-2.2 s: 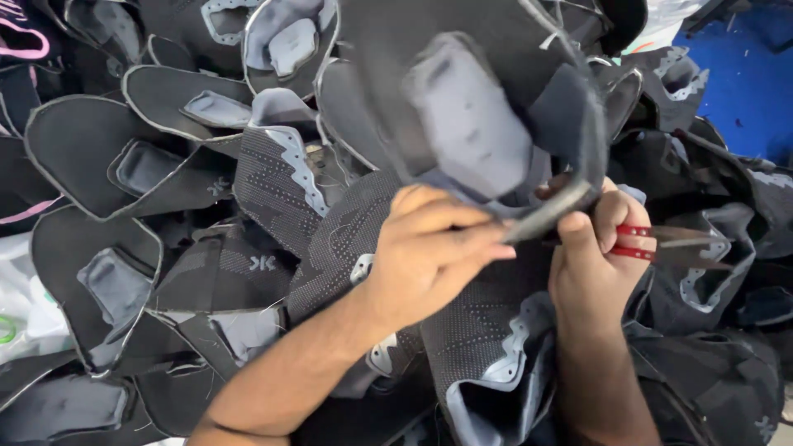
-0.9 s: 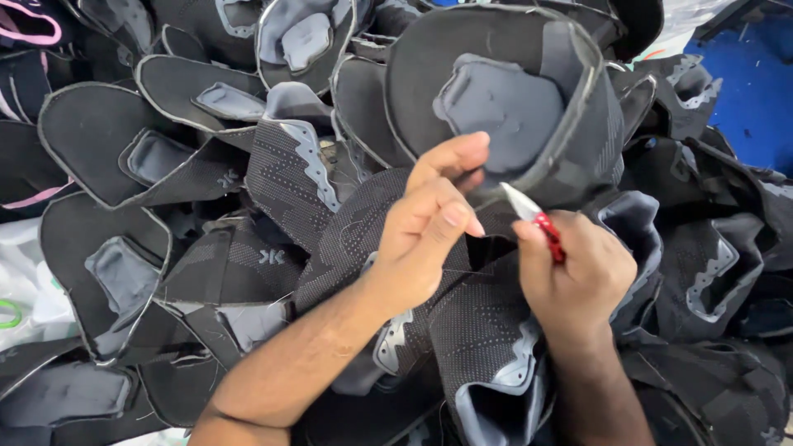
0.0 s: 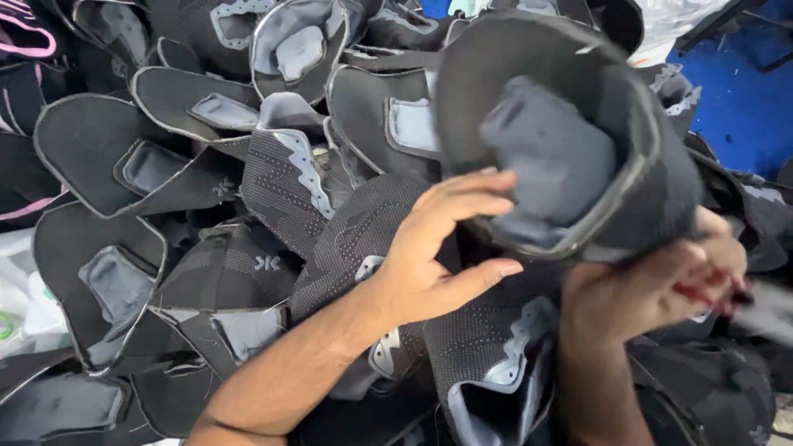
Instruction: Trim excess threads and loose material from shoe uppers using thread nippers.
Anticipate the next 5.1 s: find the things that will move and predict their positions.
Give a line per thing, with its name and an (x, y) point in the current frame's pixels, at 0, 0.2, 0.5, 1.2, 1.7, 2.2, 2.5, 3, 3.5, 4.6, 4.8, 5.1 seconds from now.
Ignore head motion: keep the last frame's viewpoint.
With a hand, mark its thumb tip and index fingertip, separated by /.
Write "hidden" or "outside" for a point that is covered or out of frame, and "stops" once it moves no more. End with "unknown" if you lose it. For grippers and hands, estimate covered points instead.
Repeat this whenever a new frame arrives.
red thread nippers: (731, 307) (620, 310) (548, 278) (650, 232) (606, 251) (533, 235) (535, 228) (677, 187) (663, 200) (525, 237) (506, 223) (762, 211)
black and grey shoe upper: (564, 142) (493, 137) (420, 122) (559, 130) (552, 124) (542, 114) (548, 113) (547, 123) (545, 125) (539, 113) stops
left hand: (509, 269)/(510, 225) (503, 273)/(480, 182) (439, 211)/(432, 179) (495, 240)/(508, 217) (475, 209)/(478, 208) (473, 204)/(474, 200) (481, 216)/(486, 210) (485, 219)/(486, 213) (484, 219)/(479, 209) (465, 206)/(460, 215) (467, 206)/(461, 214) (468, 207)/(467, 200)
right hand: (665, 237)/(670, 245) (584, 232)/(599, 242) (495, 231)/(542, 261) (596, 206)/(599, 185) (647, 242)/(601, 236) (511, 245)/(553, 238) (511, 232)/(547, 232) (658, 180)/(643, 173) (613, 183)/(620, 174) (503, 248)/(539, 245) (507, 230)/(530, 234) (734, 198)/(703, 198)

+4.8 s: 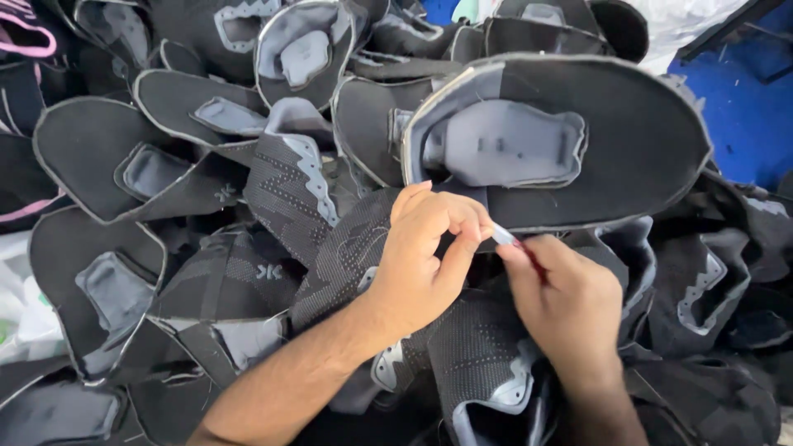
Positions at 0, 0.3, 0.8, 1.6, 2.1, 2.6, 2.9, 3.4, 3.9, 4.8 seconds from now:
red thread nippers: (513, 243) (767, 237) (711, 203) (643, 249) (624, 231) (537, 262) (555, 262) (615, 247) (685, 229) (607, 242)
black and grey shoe upper: (551, 142) (547, 137) (544, 151) (468, 149) (419, 153) (402, 165) (397, 170) (389, 164) (419, 156) (503, 176)
left hand: (477, 227)/(472, 234) (477, 227)/(478, 220) (479, 245)/(490, 231) (413, 242)/(350, 142) (371, 207)/(406, 161) (316, 207)/(413, 138) (334, 205)/(413, 146) (356, 258)/(419, 220) (380, 185)/(407, 136) (479, 320)/(511, 199)
right hand: (514, 250)/(537, 254) (741, 224)/(708, 223) (705, 190)/(659, 190) (592, 262)/(613, 240) (575, 228)/(566, 202) (500, 275)/(502, 230) (505, 261)/(515, 216) (500, 295)/(503, 293) (661, 216)/(654, 188) (563, 229)/(565, 217)

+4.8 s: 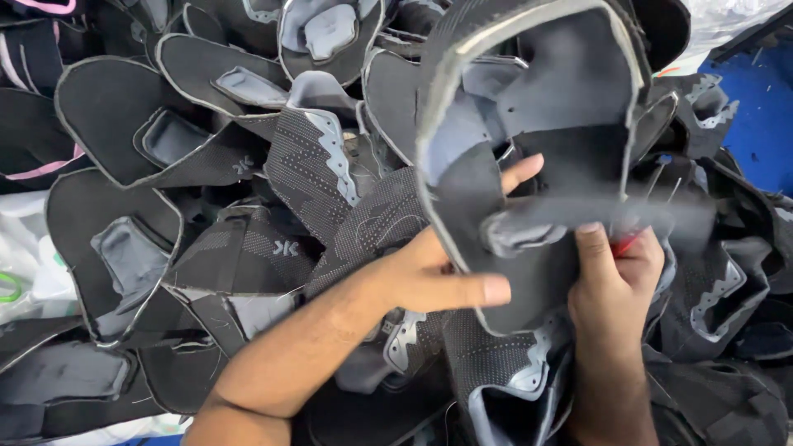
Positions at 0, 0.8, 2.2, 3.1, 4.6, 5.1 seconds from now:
red thread nippers: (632, 235) (588, 298) hidden (641, 239) (621, 291) (700, 244)
black and grey shoe upper: (530, 161) (500, 137) (439, 119) (490, 139) (468, 145) (590, 131)
left hand: (503, 308)/(539, 185) (494, 242)/(494, 150) (462, 201)/(424, 99) (472, 207)/(456, 109) (356, 140)/(307, 110) (355, 141)/(390, 135)
right hand: (586, 220)/(589, 208) (520, 321)/(566, 249) (555, 245)/(545, 225) (611, 223)/(614, 203) (581, 253)/(583, 226) (660, 219)/(645, 203)

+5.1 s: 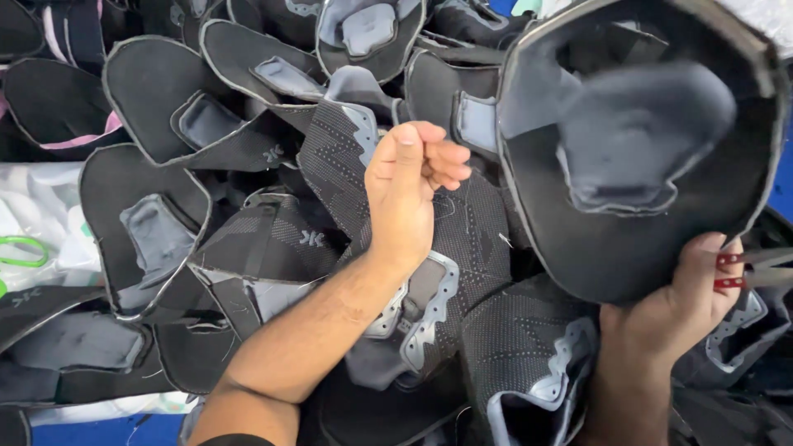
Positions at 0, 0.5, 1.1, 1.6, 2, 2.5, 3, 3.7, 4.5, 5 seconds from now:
red thread nippers: (743, 270) (727, 288) (738, 271) (742, 259) (733, 271) (622, 243) (624, 249) hidden hidden (721, 264)
black and grey shoe upper: (638, 149) (573, 182) (583, 183) (542, 194) (546, 197) (495, 138) (519, 169) (528, 174) (619, 190) (613, 356)
left hand: (403, 137)/(437, 135) (475, 156)/(421, 87) (400, 119)/(439, 114) (410, 122)/(433, 135) (424, 135)/(439, 148) (493, 231)/(505, 230) (535, 298)/(542, 282) (528, 288)/(536, 275) (499, 220)/(443, 102) (542, 376)/(515, 346)
right hand: (704, 242)/(688, 225) (685, 255)/(680, 210) (700, 242)/(676, 208) (704, 224)/(700, 218) (764, 258)/(728, 248) (616, 260)/(621, 262) (607, 244)/(632, 244) (630, 254)/(597, 262) (636, 316)/(610, 299) (767, 264)/(710, 249)

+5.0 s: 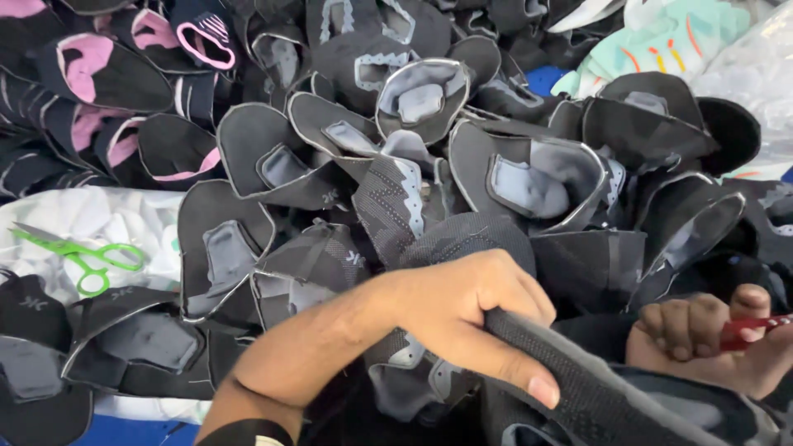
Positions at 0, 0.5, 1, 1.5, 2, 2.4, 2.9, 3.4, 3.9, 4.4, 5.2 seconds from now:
red thread nippers: (753, 330) (772, 328) (766, 320) outside outside outside outside outside outside outside (722, 342)
black and grey shoe upper: (619, 396) outside (358, 31) hidden hidden hidden hidden hidden hidden hidden hidden
black and grey shoe upper: (527, 177) (527, 177) (527, 177) (527, 177) (543, 165) (708, 275) (659, 263) outside (788, 301) (610, 298) (572, 207)
left hand: (537, 393)/(516, 365) outside (761, 188)/(763, 174) (619, 154)/(576, 129) (614, 162)/(566, 186) (733, 380)/(710, 372) (699, 360)/(691, 338) (625, 297)/(616, 258) (632, 332)/(645, 278) (581, 374)/(623, 305) (582, 339)/(607, 260)
right hand: outside/(739, 312) outside/(727, 315) (790, 317)/(707, 314) outside/(741, 322) outside/(724, 317) (787, 326)/(708, 332) outside/(715, 303) outside outside (665, 443)/(605, 423) (710, 321)/(665, 284)

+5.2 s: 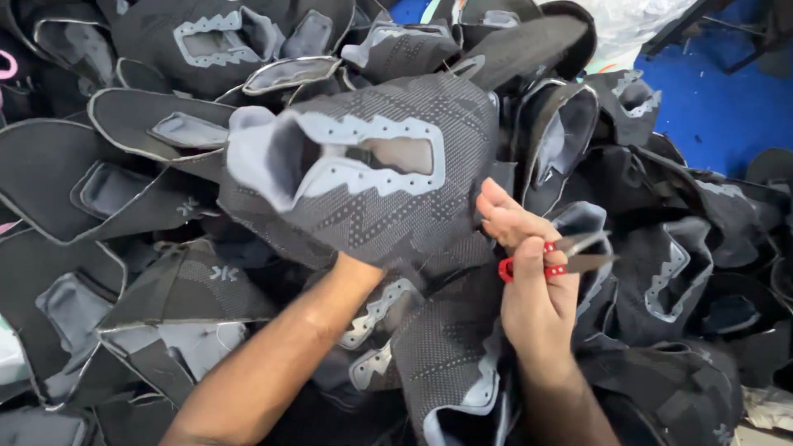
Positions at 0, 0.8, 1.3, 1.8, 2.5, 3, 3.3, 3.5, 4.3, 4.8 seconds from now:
red thread nippers: (555, 258) (553, 293) (481, 256) (478, 248) (476, 257) (510, 227) (527, 258) (558, 255) (509, 292) (523, 197)
black and grey shoe upper: (372, 167) (380, 174) (378, 176) (380, 179) (378, 184) (369, 199) (384, 206) (364, 180) (389, 215) (390, 232)
left hand: (445, 289)/(452, 202) (391, 216)/(397, 188) (413, 234)/(417, 203) (418, 242)/(426, 210) (409, 238)/(416, 209) (386, 257)/(390, 211) (404, 279)/(412, 229) (360, 241)/(365, 198) (433, 299)/(454, 256) (424, 306)/(435, 266)
right hand: (543, 241)/(504, 213) (579, 279)/(565, 263) (462, 262)/(490, 268) (462, 253)/(487, 261) (459, 264)/(486, 271) (499, 232)/(499, 248) (507, 251)/(515, 264) (515, 245)/(517, 278) (469, 285)/(458, 251) (527, 201)/(542, 201)

